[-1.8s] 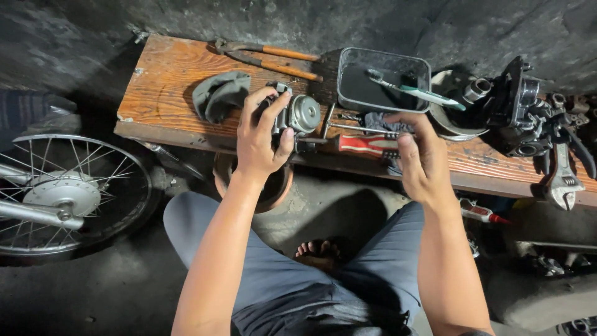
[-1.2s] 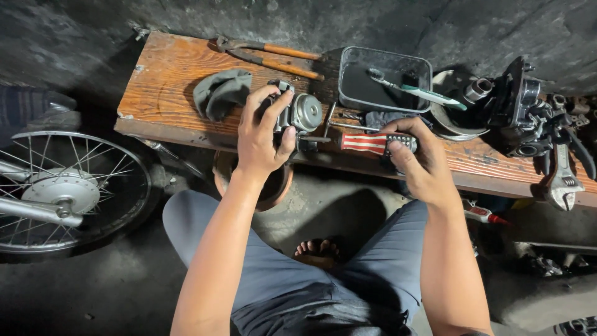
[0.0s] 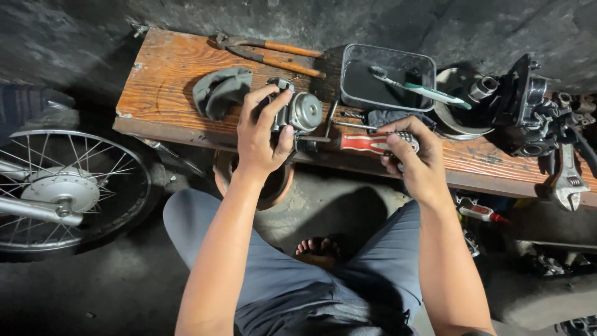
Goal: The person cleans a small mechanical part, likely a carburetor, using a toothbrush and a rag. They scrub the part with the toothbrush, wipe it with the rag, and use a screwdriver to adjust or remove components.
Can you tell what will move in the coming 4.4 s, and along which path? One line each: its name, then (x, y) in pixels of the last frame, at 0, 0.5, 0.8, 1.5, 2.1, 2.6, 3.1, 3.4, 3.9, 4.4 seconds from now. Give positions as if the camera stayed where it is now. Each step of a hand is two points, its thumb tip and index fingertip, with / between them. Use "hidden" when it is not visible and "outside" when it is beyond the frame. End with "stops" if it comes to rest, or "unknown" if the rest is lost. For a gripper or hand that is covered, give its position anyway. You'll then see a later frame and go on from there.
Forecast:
metal carburetor: (293, 112) (285, 113) (283, 115) (290, 109) (291, 142) (295, 153) (294, 142) (282, 135) (282, 140) (269, 136)
screwdriver with stars-and-stripes handle: (362, 143) (388, 120) (390, 131) (410, 133) (410, 135) (401, 146) (380, 190) (365, 200) (359, 212) (366, 176)
left hand: (291, 127)/(294, 91) (275, 125)/(282, 90) (279, 123)/(271, 86) (309, 117)/(279, 94) (307, 154)/(282, 124) (312, 166)/(288, 146) (317, 162)/(281, 111) (316, 152)/(255, 116) (312, 151)/(256, 117) (270, 139)/(237, 112)
right hand: (394, 135)/(384, 133) (405, 137)/(406, 116) (408, 143)/(409, 128) (432, 146)/(433, 130) (432, 147)/(433, 132) (425, 153)/(424, 137) (402, 158)/(396, 142) (365, 161)/(356, 133) (341, 184)/(330, 170) (329, 182)/(333, 168)

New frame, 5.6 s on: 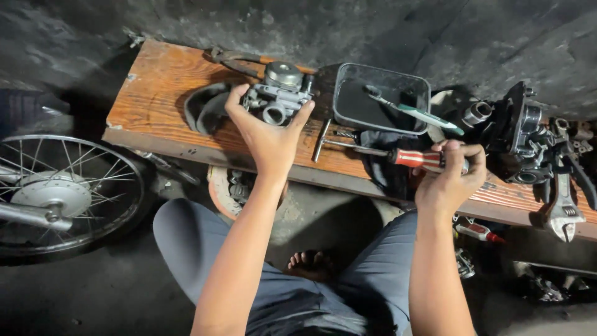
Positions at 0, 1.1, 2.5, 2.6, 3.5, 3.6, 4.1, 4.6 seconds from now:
screwdriver with stars-and-stripes handle: (411, 159) (422, 148) (409, 154) (408, 154) stops
screw with coil spring: (344, 133) hidden (351, 147) (351, 147) (348, 149) stops
left hand: (308, 107)/(248, 87) (348, 133)/(346, 139) (353, 146)/(357, 144) (352, 147)/(356, 145) (350, 151)/(352, 147) (350, 151)/(352, 147) (345, 147)/(348, 151) (341, 146)/(347, 149)
right hand: (454, 145)/(460, 158) (466, 133)/(468, 145) (458, 139)/(449, 147) (456, 139)/(448, 147) (450, 143)/(446, 151) (447, 144)/(445, 153) (441, 147)/(445, 153) (443, 146)/(447, 153)

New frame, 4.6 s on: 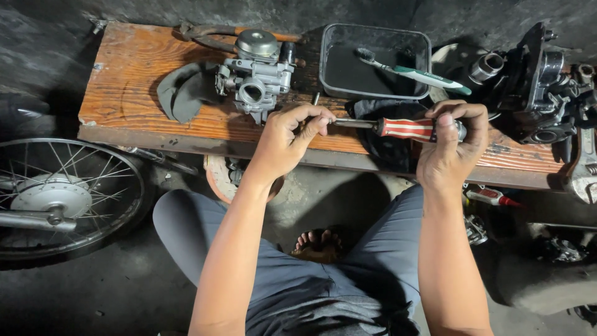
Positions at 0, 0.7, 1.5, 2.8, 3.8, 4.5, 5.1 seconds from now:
screwdriver with stars-and-stripes handle: (400, 128) (395, 127) (412, 119) (417, 118) (412, 116) stops
screw with coil spring: (329, 121) (326, 120) (331, 101) (345, 90) stops
left hand: (325, 121)/(331, 124) (327, 122)/(333, 121) (343, 108)/(357, 94) (249, 93)/(192, 42) (267, 113)/(204, 74) (270, 108)/(199, 60) (275, 109)/(208, 81)
right hand: (445, 113)/(450, 120) (432, 118)/(443, 117) (441, 121)/(449, 112) (452, 121)/(456, 116) (448, 117)/(453, 113) stops

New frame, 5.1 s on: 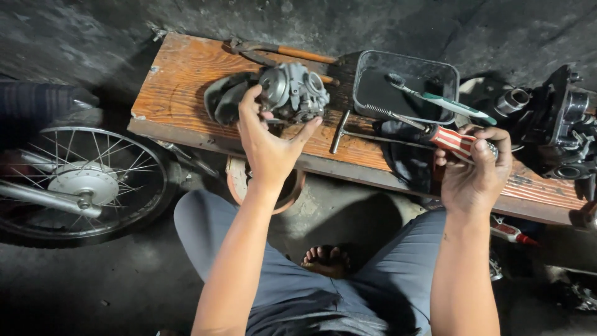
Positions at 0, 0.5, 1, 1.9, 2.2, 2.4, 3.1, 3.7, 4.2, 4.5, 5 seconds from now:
metal carburetor: (293, 92) (294, 92) (299, 102) (305, 109) stops
screwdriver with stars-and-stripes handle: (446, 138) (444, 138) (443, 137) (445, 139) (442, 139) (433, 137) (396, 129) (393, 128) (393, 128) (392, 128) (390, 133)
screw with coil spring: (377, 109) (376, 109) (375, 110) (374, 114) (370, 116) (363, 118) (319, 120) (316, 123) stops
left hand: (317, 120)/(262, 89) (280, 114)/(270, 65) (305, 137)/(293, 85) (329, 129)/(276, 117) (331, 133)/(275, 91) (336, 134)/(282, 92) (342, 144)/(280, 93) stops
right hand: (479, 142)/(485, 140) (479, 142)/(485, 139) (478, 141)/(484, 139) (482, 145)/(487, 140) (475, 143)/(483, 138) (468, 140)/(475, 135) (427, 129)/(440, 122) (424, 126)/(435, 119) (426, 124)/(435, 119) (424, 126)/(435, 119) (419, 130)/(433, 123)

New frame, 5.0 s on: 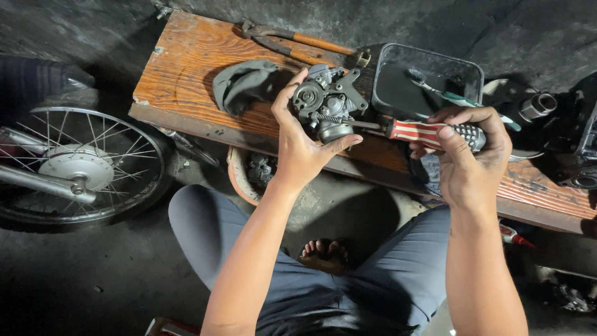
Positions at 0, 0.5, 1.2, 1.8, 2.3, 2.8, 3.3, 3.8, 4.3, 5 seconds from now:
metal carburetor: (326, 100) (327, 99) (337, 96) (331, 89) (332, 93) (333, 92) (333, 89) (336, 88) stops
left hand: (362, 141)/(297, 83) (361, 140)/(298, 83) (356, 126)/(333, 78) (332, 115)/(326, 72) (334, 118)/(327, 75) (336, 120)/(330, 76) (354, 124)/(328, 74) (356, 125)/(330, 75) (354, 122)/(330, 74) (351, 121)/(330, 74)
right hand: (444, 131)/(458, 125) (441, 143)/(457, 124) (431, 140)/(442, 128) (420, 153)/(432, 124) (414, 155)/(426, 129) (415, 150)/(424, 119) (410, 143)/(412, 122) (407, 147)/(409, 136) (401, 150)/(403, 125) (398, 143)/(403, 123)

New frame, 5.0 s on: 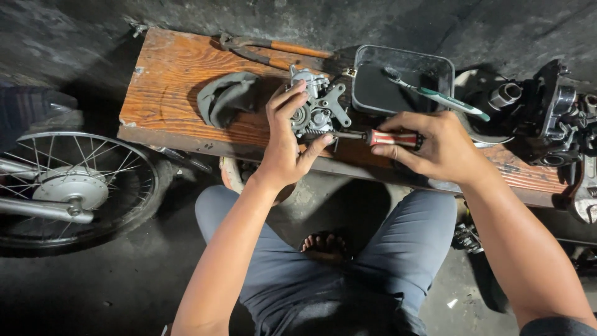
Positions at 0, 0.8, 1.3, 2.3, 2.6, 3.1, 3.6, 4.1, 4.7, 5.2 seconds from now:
right hand: (379, 153)/(381, 133) (381, 156)/(377, 141) (407, 163)/(397, 140) (406, 144)/(407, 131) (412, 148)/(423, 120) (416, 151)/(424, 123) (422, 143)/(427, 116) (427, 141)/(430, 118) (430, 135)/(419, 128) (414, 146)/(417, 128)

